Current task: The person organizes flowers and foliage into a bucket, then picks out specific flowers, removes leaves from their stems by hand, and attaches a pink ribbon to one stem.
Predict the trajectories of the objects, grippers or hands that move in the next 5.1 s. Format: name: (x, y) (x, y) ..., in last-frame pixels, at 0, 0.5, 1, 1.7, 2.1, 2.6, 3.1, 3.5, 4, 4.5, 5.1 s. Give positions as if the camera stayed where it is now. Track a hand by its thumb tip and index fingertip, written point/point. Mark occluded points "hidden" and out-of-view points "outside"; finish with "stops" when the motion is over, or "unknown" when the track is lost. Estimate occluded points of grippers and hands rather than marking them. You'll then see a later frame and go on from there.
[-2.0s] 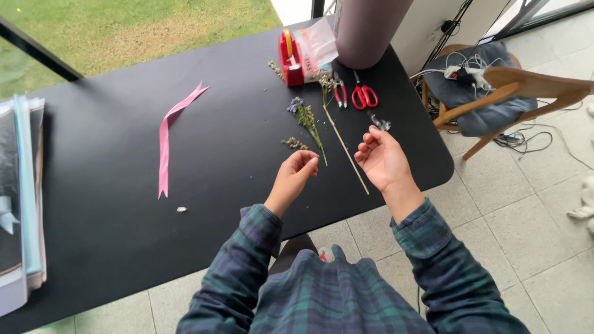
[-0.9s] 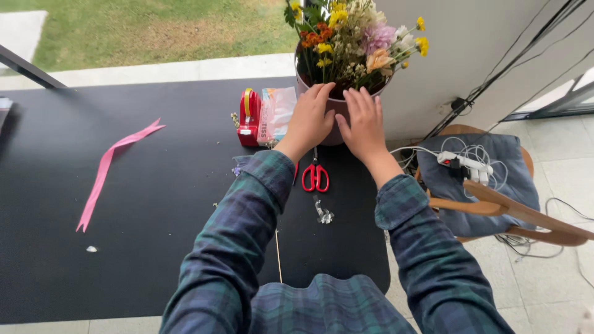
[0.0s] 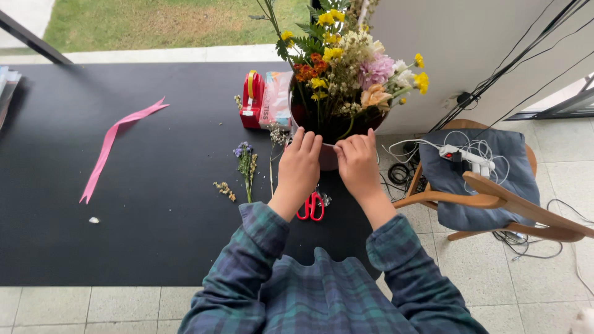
mauve bucket of flowers: (339, 116) (333, 136) (335, 138) (332, 134) (333, 132) (332, 131) (332, 130) (332, 131) (330, 133) (313, 162) (313, 177)
crumpled foil scrap: (325, 199) (325, 199) (325, 199) (321, 200) (321, 198) (323, 202) (325, 206) (332, 206) (342, 207) hidden hidden
left hand: (316, 157)/(320, 137) (309, 184)/(313, 164) (319, 178)/(314, 163) (323, 160)/(308, 158) (323, 160)/(307, 156) (322, 159)/(306, 158) (323, 160)/(307, 157) (321, 160)/(306, 158) (321, 166)/(307, 163) (313, 204)/(298, 204) (307, 223)/(294, 221)
right hand: (333, 148)/(339, 148) (328, 173)/(333, 172) (351, 189)/(349, 189) (321, 204)/(324, 198) (322, 200)/(321, 197) (320, 192)/(316, 188) (332, 215)/(334, 214) (322, 206)/(318, 203) (348, 209)/(347, 203) (355, 196)/(353, 187) (353, 189)/(357, 191)

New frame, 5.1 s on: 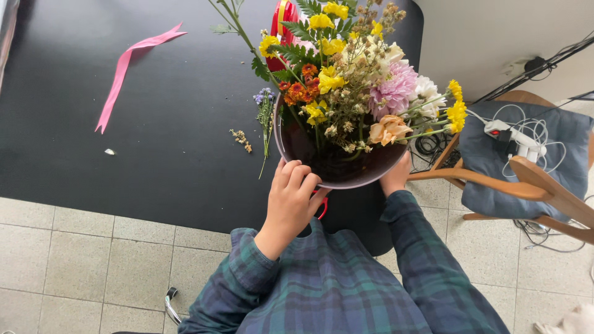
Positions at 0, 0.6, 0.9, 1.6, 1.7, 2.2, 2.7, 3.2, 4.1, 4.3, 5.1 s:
branched yellow flower stem: (319, 106) (319, 106) (321, 105) (307, 136) (303, 133) (310, 122) (330, 133) (317, 142) (299, 132) (304, 130) (303, 98)
left hand: (328, 186)/(315, 182) (344, 180)/(326, 146) (331, 136)/(317, 126) (316, 144)/(309, 147) (315, 143)/(309, 145) (313, 133)/(305, 131) (327, 156)/(314, 146) (321, 161)/(299, 142) (324, 149)/(298, 111) (322, 134)/(301, 104) (313, 102)/(301, 107)
right hand: (381, 153)/(385, 156) (396, 136)/(399, 140) (388, 168)/(398, 166) (328, 158)/(329, 141) (323, 154)/(323, 137) (331, 131)/(341, 109) (336, 136)/(327, 118) (334, 137)/(333, 146) (320, 126)/(321, 92) (318, 124)/(324, 87) (326, 124)/(329, 89)

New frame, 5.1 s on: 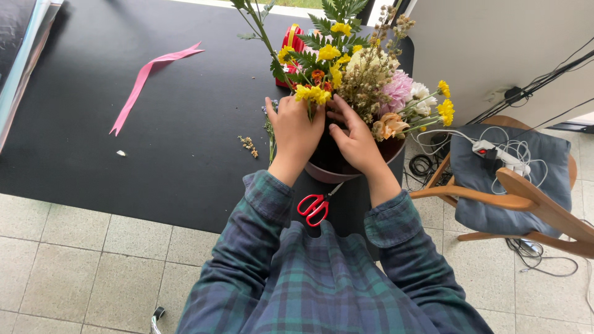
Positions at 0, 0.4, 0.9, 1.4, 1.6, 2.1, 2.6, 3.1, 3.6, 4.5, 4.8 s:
branched yellow flower stem: (316, 96) (316, 90) (301, 118) (335, 123) (339, 123) (335, 124) (339, 101) (194, 104) (216, 124) (229, 126) (235, 126)
left hand: (321, 106)/(310, 111) (322, 96)/(310, 106) (310, 122)/(300, 125) (334, 130)/(325, 116) (335, 148)/(314, 107) (320, 152)/(289, 110) (334, 133)/(331, 127) (265, 125)/(267, 121) (267, 128)/(271, 126) (278, 149)/(280, 126) (275, 132)/(280, 129)
right hand: (333, 125)/(336, 95) (328, 128)/(328, 97) (336, 121)/(339, 98) (326, 139)/(322, 131) (330, 135)/(328, 129) (328, 130)/(330, 117) (343, 104)/(345, 82) (368, 150)/(367, 131) (344, 175)/(347, 160) (341, 156)/(341, 155) (339, 154)/(339, 157)

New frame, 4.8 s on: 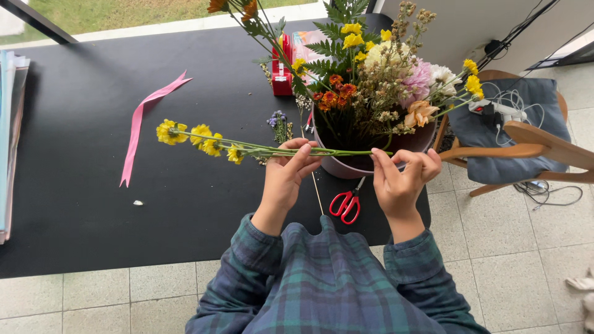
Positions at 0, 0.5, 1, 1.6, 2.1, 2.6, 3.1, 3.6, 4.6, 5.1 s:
right hand: (375, 152)/(375, 154) (351, 172)/(364, 142) (360, 172)/(390, 138) (378, 151)/(378, 150) (375, 153)/(377, 151) (356, 171)/(368, 142) (365, 173)/(383, 141) (341, 178)/(358, 145) (351, 172)/(359, 155) (354, 168)/(357, 163)

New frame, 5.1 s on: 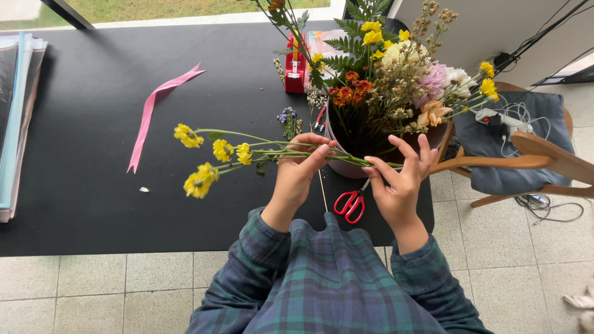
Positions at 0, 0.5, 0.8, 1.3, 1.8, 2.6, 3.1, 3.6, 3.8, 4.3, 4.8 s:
branched yellow flower stem: (282, 153) (283, 156) (281, 156) (273, 149) (261, 133) (302, 169) (243, 161) (161, 131) (154, 121) (212, 108) (249, 97)
left hand: (326, 148)/(321, 141) (329, 147)/(334, 142) (324, 146)/(330, 142) (316, 142)/(312, 129) (278, 150)/(272, 129) (289, 191)/(291, 179) (268, 191)/(271, 183) (195, 150)/(198, 147) (188, 144)/(192, 140) (226, 132)/(231, 129) (256, 110)/(258, 108)
right hand: (364, 165)/(368, 160) (367, 165)/(395, 140) (372, 171)/(402, 144) (379, 166)/(385, 166) (321, 202)/(326, 202) (288, 193)/(294, 177) (255, 197)/(258, 160) (278, 129)/(286, 115) (304, 135)/(307, 123) (290, 140)/(291, 129) (278, 174)/(279, 162)

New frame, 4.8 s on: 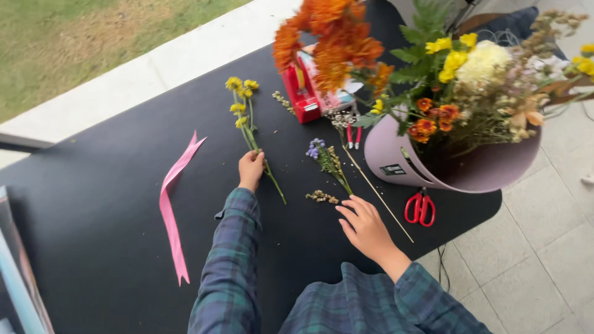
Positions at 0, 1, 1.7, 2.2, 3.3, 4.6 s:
long orange chrysanthemum stem: (357, 79) (357, 79) (416, 85) (406, 232) (362, 312) (329, 253)
left hand: (263, 152)/(263, 147) (384, 150)/(367, 135) (445, 136)/(450, 134) (449, 198)/(447, 191) outside/(325, 312) (382, 204)/(364, 207)
right hand: (341, 220)/(337, 207) (489, 203)/(477, 195) (516, 157)/(509, 150) (505, 169)/(501, 162) (477, 170)/(472, 167) (493, 158)/(493, 149)

